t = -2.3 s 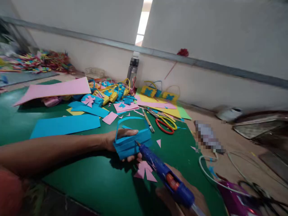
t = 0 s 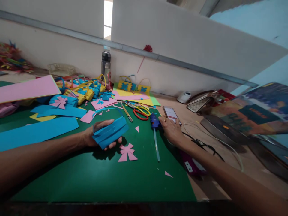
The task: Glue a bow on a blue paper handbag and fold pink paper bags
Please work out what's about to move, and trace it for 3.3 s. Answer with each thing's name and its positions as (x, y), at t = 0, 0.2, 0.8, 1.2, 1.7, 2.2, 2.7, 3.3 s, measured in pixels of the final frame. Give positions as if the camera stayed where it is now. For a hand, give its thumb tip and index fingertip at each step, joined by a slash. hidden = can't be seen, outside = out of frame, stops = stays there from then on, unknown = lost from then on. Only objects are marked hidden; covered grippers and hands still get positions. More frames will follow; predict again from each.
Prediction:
blue paper handbag: (111, 133) (111, 133) (110, 131) (110, 131) (112, 135) (113, 140) stops
pink paper bow: (127, 152) (127, 152) (127, 152) (124, 156) (119, 145) stops
left hand: (114, 117)/(121, 139) (114, 118)/(121, 141) (113, 117)/(121, 134) (113, 117)/(120, 136) (116, 122)/(121, 136) (119, 126)/(123, 142) (119, 129)/(124, 139) (119, 130)/(123, 139)
right hand: (168, 127)/(158, 118) (169, 128)/(159, 121) (129, 152)/(131, 144) (129, 150)/(129, 152) (119, 137)/(121, 141) (120, 136)/(123, 141) (121, 136)/(126, 140) (122, 136)/(126, 141)

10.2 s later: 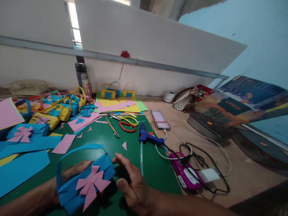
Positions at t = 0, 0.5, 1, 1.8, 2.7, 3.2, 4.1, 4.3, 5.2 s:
blue paper handbag: (86, 183) (97, 170) (106, 168) (110, 153) (105, 150) (109, 153) (109, 157) (109, 158) (111, 155)
pink paper bow: (91, 182) (102, 167) (112, 170) (110, 159) (105, 155) (109, 158) (110, 162) (110, 163) (115, 152)
left hand: (92, 161)/(101, 173) (98, 151)/(111, 161) (111, 154)/(118, 154) (99, 150)/(106, 145) (92, 144)/(102, 145) (99, 151)/(104, 147) (103, 156)/(106, 149) (103, 155)/(106, 151) (92, 147)/(102, 149)
right hand: (118, 182)/(115, 154) (121, 149)/(116, 138) (116, 150)/(115, 144) (118, 140)/(119, 142) (120, 145)/(118, 137) (119, 145)/(118, 138) (114, 151)/(115, 141) (113, 151)/(114, 141) (117, 142)/(118, 150)

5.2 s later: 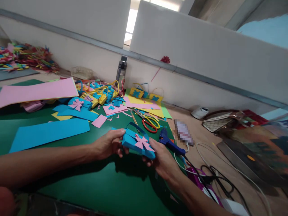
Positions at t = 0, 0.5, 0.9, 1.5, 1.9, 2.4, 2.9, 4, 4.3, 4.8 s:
blue paper handbag: (139, 143) (138, 145) (138, 144) (140, 143) (139, 148) (138, 150) (138, 147) (142, 154) (140, 155) (140, 155)
pink paper bow: (143, 143) (141, 143) (141, 143) (140, 138) (139, 144) (139, 145) (139, 141) (142, 147) (141, 148) (141, 150)
left hand: (128, 131)/(132, 136) (128, 130)/(129, 138) (129, 137)/(132, 120) (133, 136)/(133, 136) (135, 146)/(133, 140) (136, 150)/(133, 141) (135, 144)/(133, 141) (138, 149)/(135, 148) (138, 152)/(136, 151) (138, 154)/(136, 153)
right hand: (145, 136)/(143, 143) (146, 139)/(143, 150) (147, 140)/(144, 150) (157, 143)/(154, 131) (146, 144)/(147, 132) (142, 150)/(144, 134) (142, 152)/(147, 133) (147, 157)/(141, 153) (145, 156)/(141, 154) (145, 158)/(140, 158)

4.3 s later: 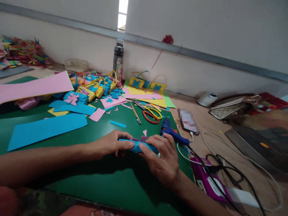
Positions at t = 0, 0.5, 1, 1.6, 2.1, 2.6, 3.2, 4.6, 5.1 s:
left hand: (137, 144)/(136, 143) (137, 146)/(136, 144) (137, 147)/(137, 144) (131, 149)/(136, 137) (133, 145)/(134, 142) (134, 146)/(137, 143) (132, 143)/(135, 139) (133, 145)/(136, 144) (132, 144)/(135, 144)
right hand: (144, 148)/(140, 146) (144, 150)/(139, 150) (142, 150)/(138, 149) (145, 146)/(146, 145) (143, 146)/(143, 144) (142, 147)/(142, 144) (145, 148)/(143, 145) (141, 145)/(138, 145) (143, 145)/(139, 147)

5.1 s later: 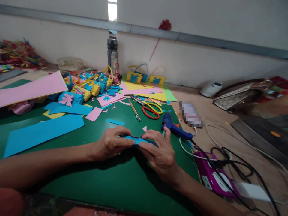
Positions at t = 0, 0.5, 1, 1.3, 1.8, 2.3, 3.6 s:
blue paper handbag: (138, 141) (137, 140) (140, 140) (139, 141) (147, 135) (142, 133) (148, 133)
pink paper bow: hidden hidden (141, 135) (140, 135) (148, 130) (142, 133) (146, 140)
left hand: (130, 142)/(134, 143) (130, 142)/(133, 142) (128, 141)/(131, 141) (126, 141)/(132, 141) (122, 126)/(127, 116) (129, 129)/(127, 135) (130, 139)/(133, 130)
right hand: (142, 143)/(138, 146) (144, 143)/(138, 145) (153, 144)/(154, 141) (151, 145)/(153, 139) (163, 142)/(161, 138) (167, 142)/(163, 136) (155, 135)/(150, 136)

